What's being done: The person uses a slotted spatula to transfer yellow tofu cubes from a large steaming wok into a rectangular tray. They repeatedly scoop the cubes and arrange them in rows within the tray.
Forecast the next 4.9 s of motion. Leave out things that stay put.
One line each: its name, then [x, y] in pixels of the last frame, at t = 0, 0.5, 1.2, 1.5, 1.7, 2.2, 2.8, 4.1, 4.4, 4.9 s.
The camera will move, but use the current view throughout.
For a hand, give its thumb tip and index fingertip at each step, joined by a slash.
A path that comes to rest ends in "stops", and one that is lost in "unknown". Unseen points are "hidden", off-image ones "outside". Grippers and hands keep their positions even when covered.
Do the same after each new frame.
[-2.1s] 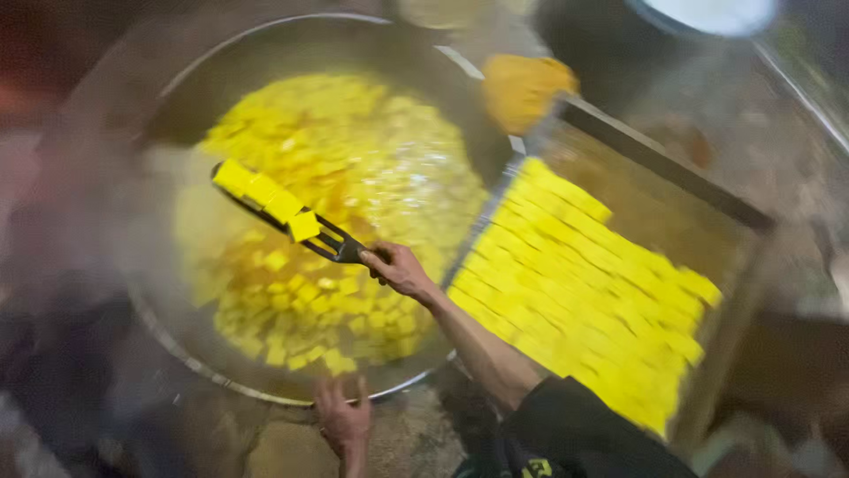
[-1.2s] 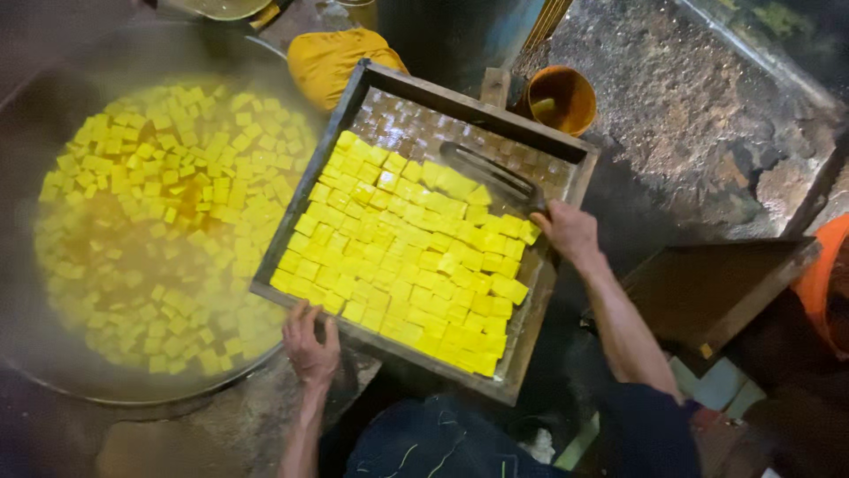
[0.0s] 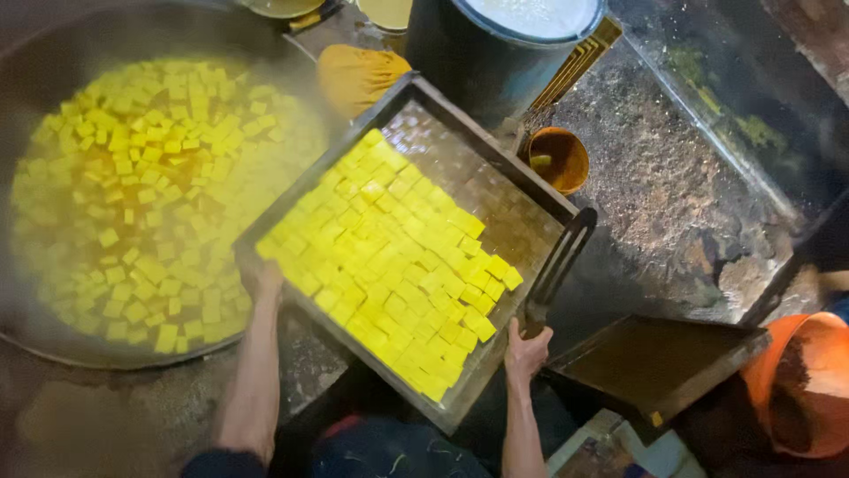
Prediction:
black slotted spatula: [557, 270] [537, 262] [208, 246] [206, 229] [189, 216] [181, 208] [183, 231] [103, 183] [356, 216] [534, 269]
rectangular wooden tray: [418, 250] [408, 235] stops
scoop of yellow tofu cubes: hidden hidden hidden hidden hidden [156, 183] [173, 220] [79, 164] [340, 197] [507, 257]
left hand: [270, 250]/[233, 224] [245, 251]/[209, 250] [194, 307]/[165, 300] [217, 324]/[191, 317] [222, 328]/[199, 321] [225, 332]/[207, 329] [215, 331]/[197, 328] [200, 349]/[182, 346] [181, 344]/[163, 339] [287, 302]/[279, 291]
right hand: [513, 318]/[535, 324] [507, 324]/[523, 329] [224, 262]/[247, 282] [222, 245]/[241, 259] [196, 223]/[217, 239] [207, 240]/[217, 245] [192, 243]/[210, 256] [172, 225]/[182, 232] [397, 267]/[401, 261] [566, 314]/[582, 316]

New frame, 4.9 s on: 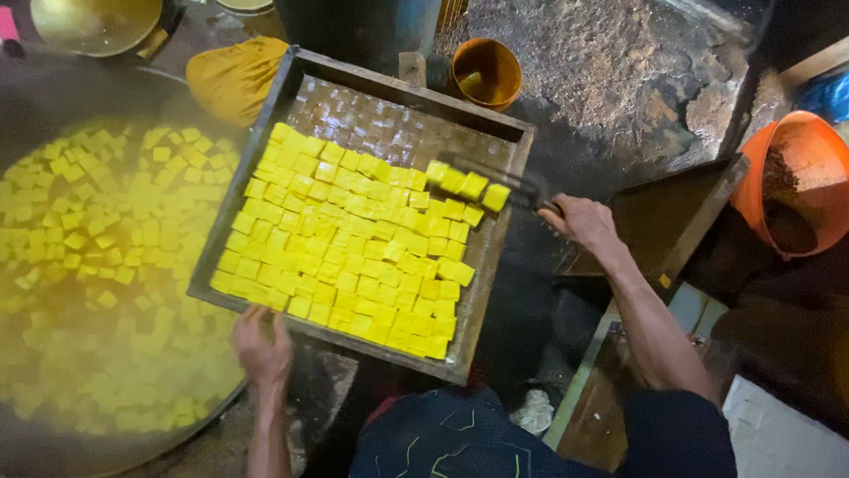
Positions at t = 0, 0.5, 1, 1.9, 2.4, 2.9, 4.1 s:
black slotted spatula: [496, 185] [538, 192] [579, 267] [586, 314] [578, 291] [344, 209] [196, 325]
left hand: [279, 315]/[268, 308] [392, 186]/[367, 163] [487, 203]/[493, 192] [379, 164]/[384, 148] [352, 196]/[349, 176] [176, 385]/[158, 382] [205, 381]/[193, 385]
right hand: [542, 214]/[557, 209] [578, 238]/[586, 229] [595, 320]/[596, 320] [597, 349]/[594, 352] [588, 347]/[584, 348] [388, 272]/[389, 275] [215, 334]/[236, 325]

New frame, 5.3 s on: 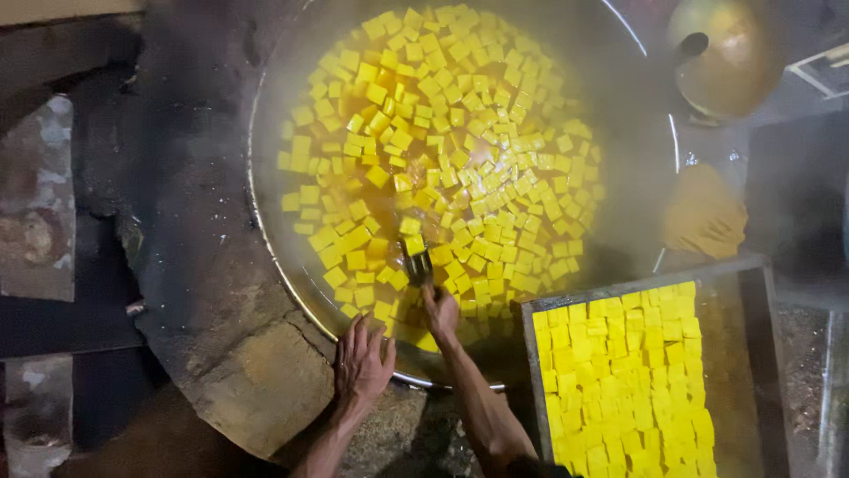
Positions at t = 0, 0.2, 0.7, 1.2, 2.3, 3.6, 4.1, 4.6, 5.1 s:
black slotted spatula: [415, 258] [411, 209] [424, 255] [426, 196] [711, 368] [624, 280] [451, 281] [431, 219] [430, 246]
scoop of yellow tofu cubes: [413, 236] [403, 179] [423, 251] [422, 179] [683, 340] hidden hidden hidden hidden
left hand: [392, 343]/[380, 326] [391, 342]/[380, 327] [389, 344]/[378, 328] [383, 343]/[372, 331] [547, 391]/[554, 368] [398, 321]/[386, 300] [403, 334]/[392, 313] [394, 341]/[380, 319] [390, 343]/[377, 322]
right hand: [421, 280]/[430, 283] [418, 244]/[426, 248] [443, 305]/[441, 312] [432, 237]/[430, 242] [700, 420]/[708, 429] [576, 372]/[576, 362] [466, 313]/[470, 324] [438, 242]/[451, 250] [449, 302]/[445, 308]

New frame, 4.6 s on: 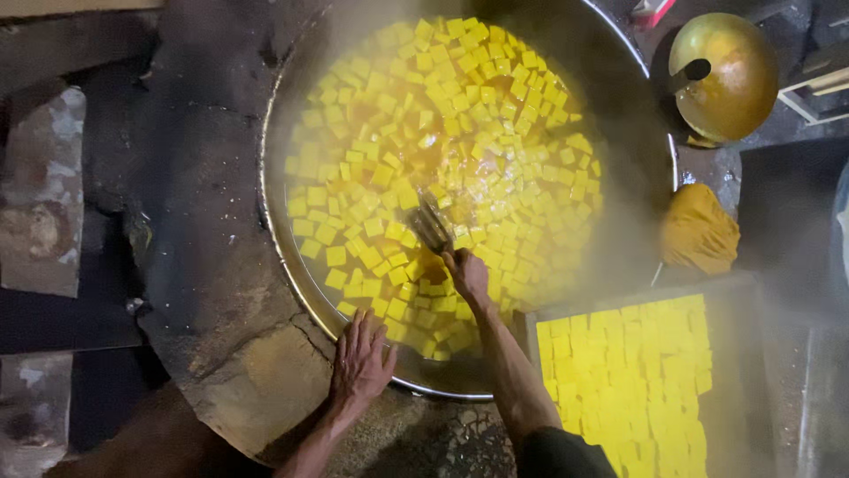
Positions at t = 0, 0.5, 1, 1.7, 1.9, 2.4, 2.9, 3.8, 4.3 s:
black slotted spatula: [432, 226] [431, 253] [447, 261] [445, 207] [472, 194] [680, 388] [707, 464] [564, 286] [452, 268]
scoop of yellow tofu cubes: hidden [433, 241] [445, 239] [447, 184] [481, 164] [693, 363] [691, 430] hidden hidden
left hand: [393, 347]/[379, 324] [389, 348]/[377, 327] [387, 351]/[373, 328] [377, 347]/[363, 331] [373, 343]/[360, 328] [433, 363]/[433, 342] [564, 433]/[575, 418] [410, 355]/[398, 328] [423, 370]/[409, 352]
right hand: [439, 249]/[451, 257] [448, 309]/[444, 315] [457, 293]/[456, 308] [445, 244]/[443, 251] [465, 247]/[458, 248] [677, 456]/[671, 450] outside [549, 382]/[543, 375] [460, 297]/[460, 314]

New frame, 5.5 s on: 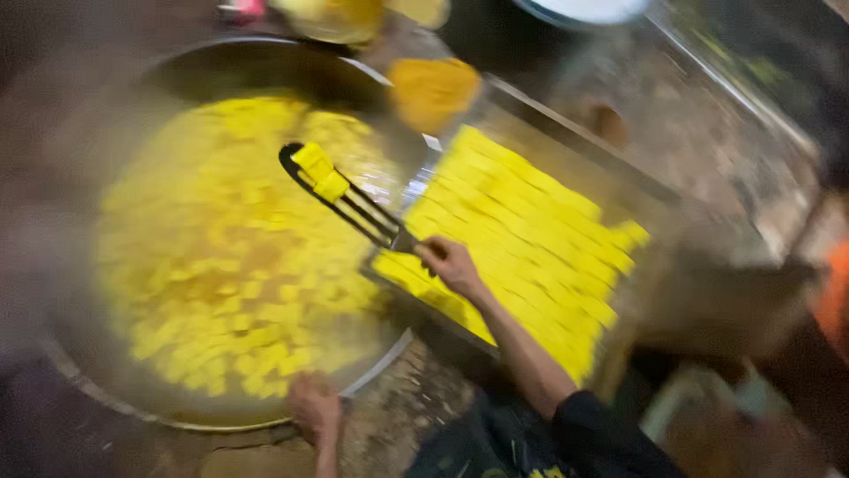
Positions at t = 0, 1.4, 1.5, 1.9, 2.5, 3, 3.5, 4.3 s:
black slotted spatula: [356, 206] [686, 333] [694, 346] [636, 246] [308, 281] [276, 267] [220, 256] [262, 280]
scoop of yellow tofu cubes: hidden hidden hidden hidden hidden hidden [178, 240] [235, 280]
left hand: [323, 372]/[301, 366] [627, 225]/[625, 217] [623, 240]/[618, 222] [443, 293]/[428, 280] [316, 352]/[293, 350] [331, 358]/[313, 360] stops
right hand: [418, 250]/[419, 250] [693, 387]/[685, 386] [701, 400]/[693, 403] [643, 303]/[633, 310] [335, 293]/[353, 291] [288, 272]/[308, 268] [252, 267]/[266, 273] [279, 291]/[302, 285]

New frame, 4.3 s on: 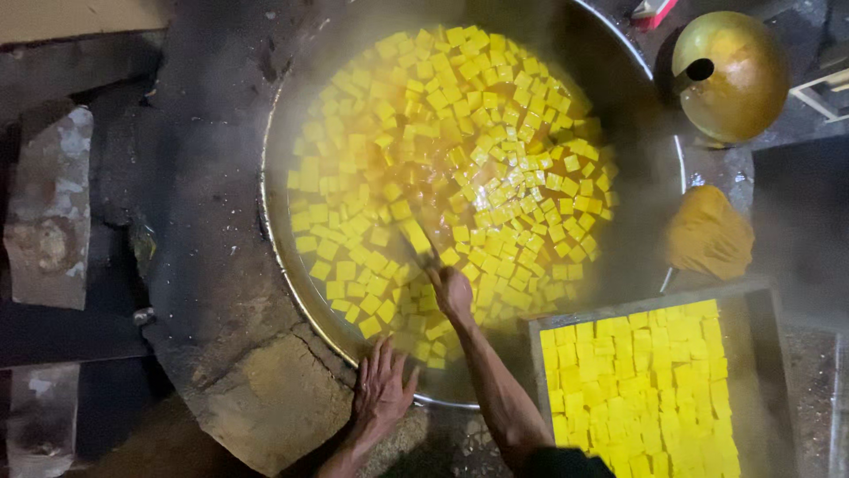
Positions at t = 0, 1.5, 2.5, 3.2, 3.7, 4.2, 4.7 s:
black slotted spatula: [418, 239] [541, 219] [720, 378] [740, 458] [753, 468] [654, 318] [466, 297]
scoop of yellow tofu cubes: [409, 226] [551, 210] [732, 372] [734, 372] [734, 372] hidden hidden
left hand: [416, 371]/[402, 350] [417, 375]/[410, 354] [565, 433]/[575, 410] [472, 387]/[477, 365] [415, 378]/[417, 358] [422, 359]/[412, 338] [426, 376]/[410, 354]
right hand: [424, 264]/[440, 275] [549, 301]/[538, 298] [710, 432]/[718, 433] outside outside [625, 399]/[618, 394] [478, 334]/[485, 341]

